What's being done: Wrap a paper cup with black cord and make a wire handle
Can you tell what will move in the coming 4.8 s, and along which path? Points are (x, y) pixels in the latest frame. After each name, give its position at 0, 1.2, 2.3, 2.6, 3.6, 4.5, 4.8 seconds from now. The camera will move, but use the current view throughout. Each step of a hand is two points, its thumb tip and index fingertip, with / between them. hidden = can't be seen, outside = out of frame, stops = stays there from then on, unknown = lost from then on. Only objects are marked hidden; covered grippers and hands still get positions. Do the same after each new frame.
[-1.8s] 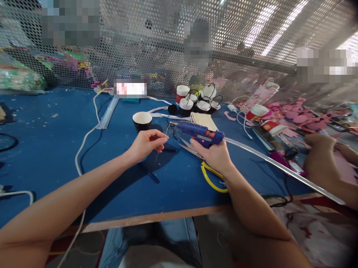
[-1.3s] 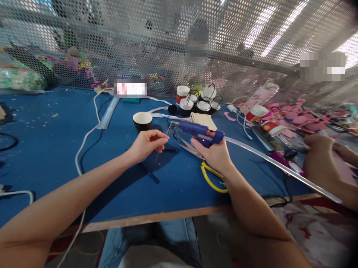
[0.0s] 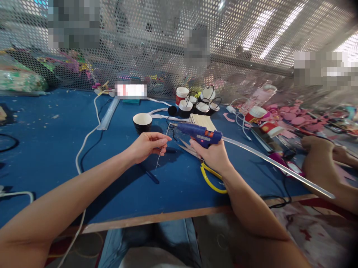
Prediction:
blue hot glue gun: (199, 134) (200, 133) (211, 117) (202, 119) (211, 124) stops
thin metal wire: (163, 145) (163, 147) (164, 145) (163, 147) (194, 139) (176, 140) (175, 142)
black cord: (174, 134) (174, 134) (174, 134) (174, 134) (172, 124) (175, 126) (176, 127)
right hand: (191, 141)/(193, 145) (191, 139)/(193, 143) (207, 120)/(211, 129) (205, 121)/(212, 126) (194, 125)/(194, 128) (181, 140)/(178, 139) (179, 142)/(177, 143)

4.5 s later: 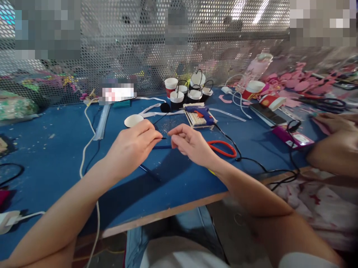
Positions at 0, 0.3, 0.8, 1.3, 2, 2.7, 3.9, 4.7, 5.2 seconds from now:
thin metal wire: (167, 138) (167, 139) (167, 139) (167, 141) (168, 140) (167, 141) (166, 143) (168, 142) (166, 147)
left hand: (159, 138)/(161, 137) (163, 140)/(162, 141) (163, 140)/(164, 140) (164, 141)/(164, 142) (164, 143)/(165, 140) (163, 143)/(164, 141) (162, 143)/(163, 144) stops
right hand: (172, 136)/(170, 136) (172, 138)/(170, 139) (168, 144)/(169, 141) (169, 142)/(171, 145) (171, 143)/(171, 144) (169, 143)/(170, 146) (170, 145)/(171, 148) (170, 142)/(173, 146) (168, 150)/(171, 152)

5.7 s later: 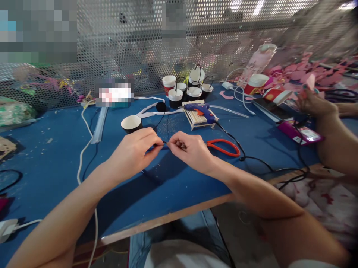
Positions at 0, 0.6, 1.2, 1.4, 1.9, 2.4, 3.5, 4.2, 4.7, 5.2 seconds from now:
right hand: (170, 144)/(172, 148) (169, 145)/(172, 147) (168, 149)/(171, 151) (167, 151)/(170, 151) (168, 148)/(172, 150) (169, 147)/(172, 150) (172, 141)/(174, 143) (172, 142)/(173, 144) (170, 150)/(172, 151) (170, 153)/(169, 155)

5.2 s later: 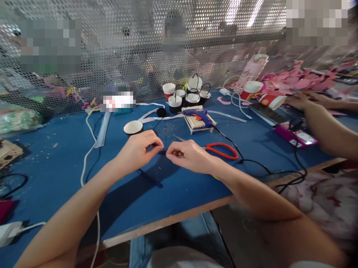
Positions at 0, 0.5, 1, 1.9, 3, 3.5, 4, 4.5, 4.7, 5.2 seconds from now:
thin metal wire: (165, 151) (168, 147) (168, 144) (168, 146) (167, 148) (167, 141) (174, 162) (163, 174) (161, 169) (160, 164)
black cord: (157, 125) (155, 127) (157, 128) (156, 126) (154, 125) (155, 126) (154, 130) stops
left hand: (163, 147)/(162, 150) (167, 149)/(167, 153) (166, 147)/(164, 150) (166, 146)/(167, 149) (164, 144)/(163, 147) (167, 141)/(165, 140) (169, 145)/(163, 148) (171, 153)/(166, 158) (172, 152)/(167, 156) (171, 154)/(166, 156)
right hand: (170, 156)/(169, 158) (171, 150)/(169, 152) (171, 144)/(172, 146) (172, 144)/(170, 144) (172, 150)/(170, 153) (170, 141)/(171, 142) (167, 142)/(166, 137) (167, 146)/(171, 149) (167, 145)/(172, 148) (166, 146)/(176, 154)

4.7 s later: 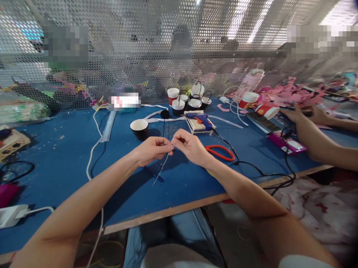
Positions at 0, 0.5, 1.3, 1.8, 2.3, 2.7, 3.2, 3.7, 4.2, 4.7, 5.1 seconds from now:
thin metal wire: (164, 162) (164, 158) (159, 162) (155, 164) (156, 169) (154, 168) (154, 165) (157, 165) (157, 165) (160, 167) (160, 168)
black cord: (164, 130) (162, 129) (161, 128) (157, 130) (158, 134) stops
left hand: (176, 147)/(170, 151) (174, 150)/(169, 152) (176, 148)/(171, 150) (168, 148)/(165, 153) (168, 153)/(165, 157) (166, 155)/(163, 155) (164, 151)/(157, 155) (163, 150)/(162, 151) (163, 151)/(162, 153) (167, 154)/(160, 156) (165, 154)/(162, 156)
right hand: (172, 140)/(175, 145) (171, 142)/(179, 151) (171, 143)/(175, 146) (165, 144)/(170, 147) (165, 149)/(171, 151) (165, 141)/(164, 147) (160, 149)/(164, 149) (160, 145)/(167, 149) (161, 144)/(167, 149) (160, 146)/(168, 151) (162, 143)/(163, 147)

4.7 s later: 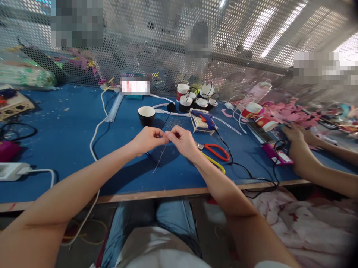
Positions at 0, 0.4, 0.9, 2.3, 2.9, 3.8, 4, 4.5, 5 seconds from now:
left hand: (171, 141)/(164, 142) (170, 141)/(166, 142) (171, 142)/(165, 144) (175, 138)/(170, 140) (171, 139)/(167, 142) (173, 139)/(166, 142) (176, 140)/(167, 143) (169, 128)/(165, 131) (169, 129)/(165, 131)
right hand: (166, 132)/(172, 139) (170, 129)/(168, 134) (164, 134)/(173, 139) (168, 130)/(173, 136) (166, 131)/(173, 138) (172, 125)/(169, 134) (168, 131)/(173, 136) (168, 129)/(165, 137) (165, 135)/(166, 137)

